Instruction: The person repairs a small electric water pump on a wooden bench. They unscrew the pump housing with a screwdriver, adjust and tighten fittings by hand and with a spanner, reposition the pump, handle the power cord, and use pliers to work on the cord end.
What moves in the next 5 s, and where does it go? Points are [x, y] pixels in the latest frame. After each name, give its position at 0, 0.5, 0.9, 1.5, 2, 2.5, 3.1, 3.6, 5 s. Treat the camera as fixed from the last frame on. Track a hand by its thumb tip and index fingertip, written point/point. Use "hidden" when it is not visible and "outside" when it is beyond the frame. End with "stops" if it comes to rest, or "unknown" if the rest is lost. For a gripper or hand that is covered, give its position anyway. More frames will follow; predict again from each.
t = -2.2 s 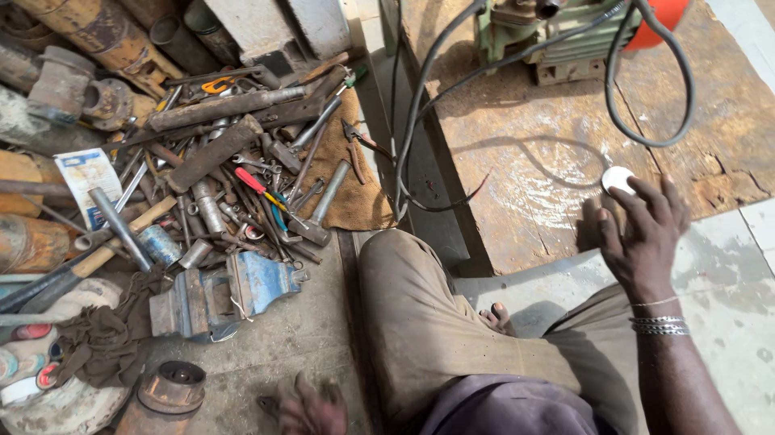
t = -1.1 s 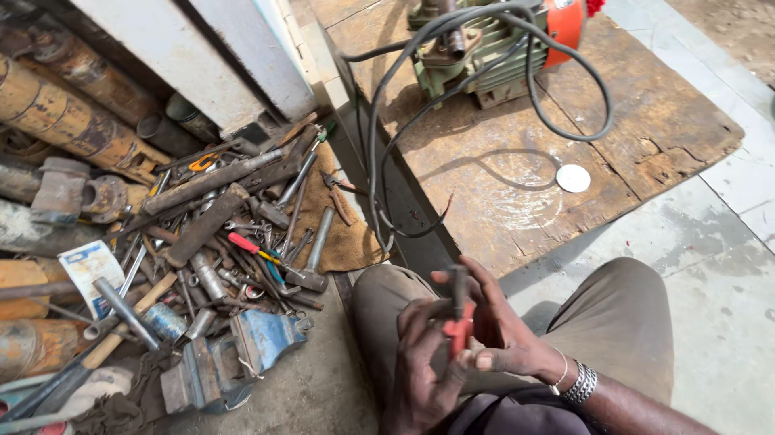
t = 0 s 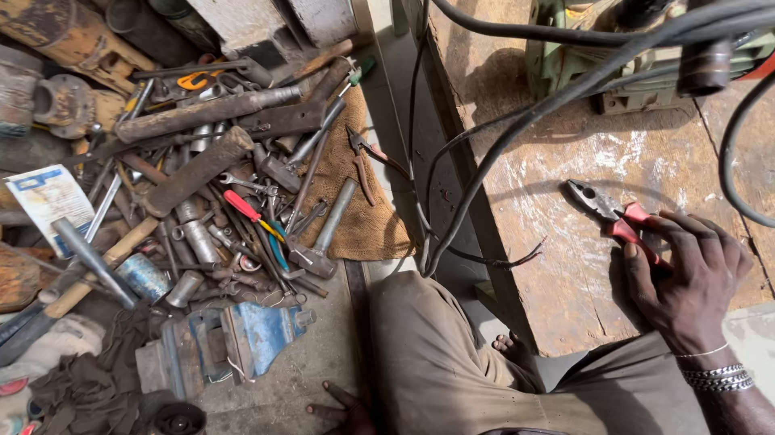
red-handled pliers: [618, 221] [623, 218] [739, 409] outside outside outside outside outside outside
black power cord: [438, 157] [438, 157] [438, 157] [474, 200] [529, 207] [535, 199] [517, 200] [517, 201] [524, 195]
left hand: [347, 392]/[326, 386] [357, 358]/[344, 353] [465, 346]/[463, 322] [598, 425]/[594, 424] outside outside outside outside outside
right hand: [630, 247]/[654, 227] [628, 248]/[657, 249] outside/[714, 423] outside outside outside outside outside outside

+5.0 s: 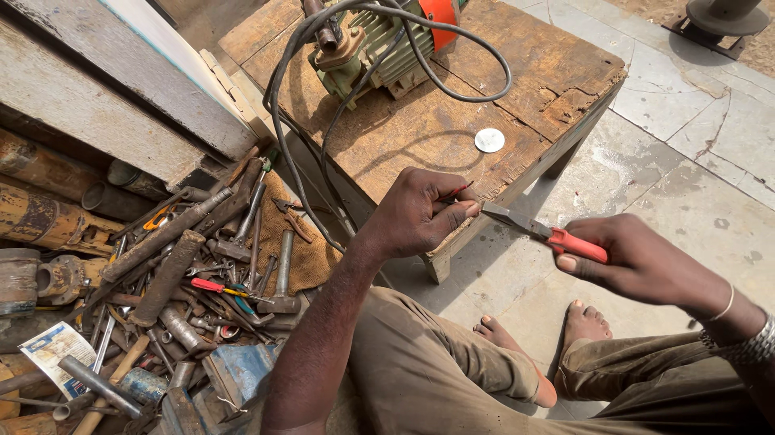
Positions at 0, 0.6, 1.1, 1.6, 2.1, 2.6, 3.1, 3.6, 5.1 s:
red-handled pliers: [551, 236] [584, 195] [598, 186] [568, 197] [558, 210] [566, 200] [563, 211] [548, 214] [571, 197]
black power cord: [325, 145] [332, 138] [343, 131] [351, 129] [348, 130] [350, 126] [344, 130] [335, 133] [346, 132]
left hand: [472, 212]/[467, 214] [418, 145]/[414, 120] [451, 170]/[453, 168] [485, 178]/[485, 178] [493, 185]/[495, 184] [482, 184]/[483, 183] [488, 187]/[487, 185] [472, 180]/[474, 178] [487, 181]/[487, 182]
right hand: [562, 268]/[565, 260] [583, 233]/[564, 222] [587, 230]/[580, 204] [581, 223]/[596, 203] [575, 253]/[583, 238] [565, 247]/[580, 215] [575, 243]/[591, 223] [562, 266]/[550, 233] [577, 238]/[588, 206]

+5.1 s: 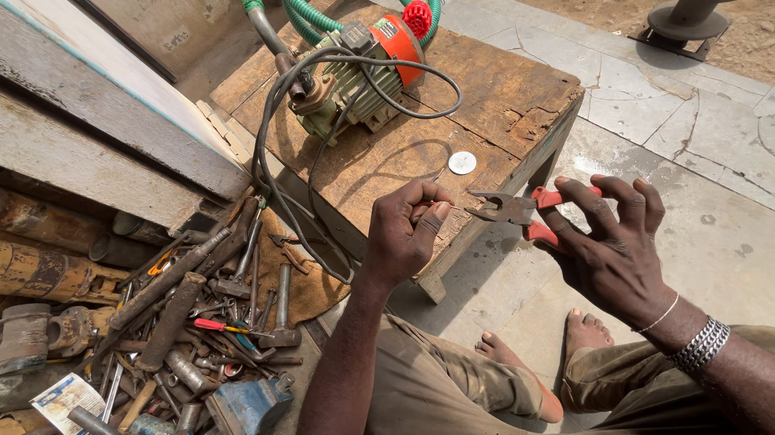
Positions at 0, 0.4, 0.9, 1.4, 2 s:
red-handled pliers: [528, 211] [527, 223] [518, 228] [523, 218] [509, 249]
right hand: [539, 249]/[543, 218] [547, 252]/[549, 232] [533, 283]/[519, 248] [542, 249]/[542, 224] [550, 281]/[533, 289]

